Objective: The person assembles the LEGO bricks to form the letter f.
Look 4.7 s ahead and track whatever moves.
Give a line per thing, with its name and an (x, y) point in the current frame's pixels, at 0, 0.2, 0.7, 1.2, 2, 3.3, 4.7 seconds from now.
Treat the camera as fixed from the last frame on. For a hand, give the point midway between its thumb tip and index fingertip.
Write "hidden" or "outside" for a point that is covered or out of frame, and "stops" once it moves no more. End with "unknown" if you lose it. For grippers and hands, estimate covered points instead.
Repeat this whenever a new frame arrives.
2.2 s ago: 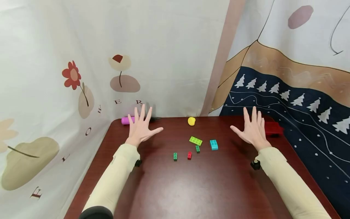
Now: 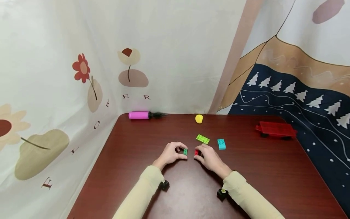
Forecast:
small red LEGO brick: (196, 152) (195, 149) (189, 148) stops
right hand: (189, 154) (188, 150) (183, 150) (181, 150) (181, 151) (199, 135) (196, 138)

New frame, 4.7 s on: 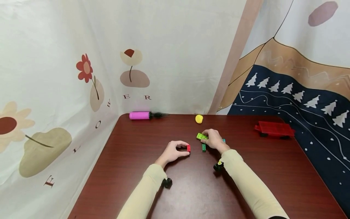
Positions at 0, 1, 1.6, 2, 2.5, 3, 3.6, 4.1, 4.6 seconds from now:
lime green flat LEGO plate: (202, 137) (196, 140) (193, 145) stops
right hand: (196, 137) (189, 141) (186, 145) (187, 146) (184, 146) stops

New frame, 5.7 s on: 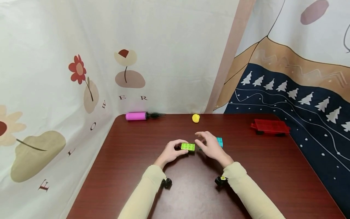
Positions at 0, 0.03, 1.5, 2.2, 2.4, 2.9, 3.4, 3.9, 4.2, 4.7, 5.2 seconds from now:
small green LEGO brick: (201, 148) (201, 148) (201, 144) (199, 136) (195, 138) (189, 142) (186, 144) stops
right hand: (190, 138) (191, 138) (195, 145) (191, 136) (187, 138) (182, 142) (179, 145) stops

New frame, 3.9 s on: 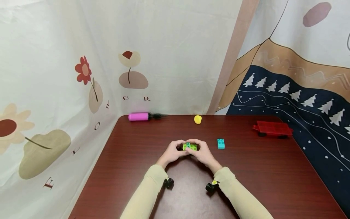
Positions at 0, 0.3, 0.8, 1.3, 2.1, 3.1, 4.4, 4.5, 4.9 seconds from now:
right hand: (181, 146) (181, 145) (180, 146) (180, 146) (180, 146) (186, 141) (215, 141) stops

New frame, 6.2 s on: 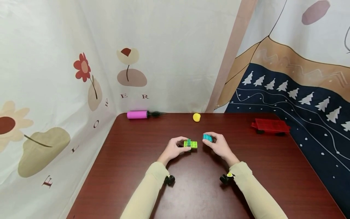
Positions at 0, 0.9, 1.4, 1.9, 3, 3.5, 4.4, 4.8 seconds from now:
turquoise LEGO brick: (208, 138) (192, 140) stops
right hand: (199, 137) (184, 141) (183, 140) (182, 140) (183, 141) (183, 141) (183, 142) (183, 139)

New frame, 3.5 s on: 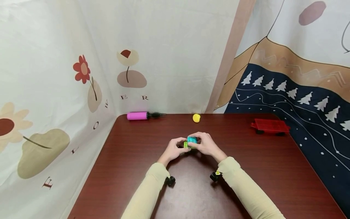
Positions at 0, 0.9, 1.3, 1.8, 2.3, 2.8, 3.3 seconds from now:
lime green flat LEGO plate: (186, 145) (186, 145) (186, 144) (195, 140) stops
turquoise LEGO brick: (192, 140) (192, 141) (192, 140) (197, 133) (198, 131) (196, 132) (196, 133)
right hand: (183, 142) (182, 143) (183, 140) (190, 132) stops

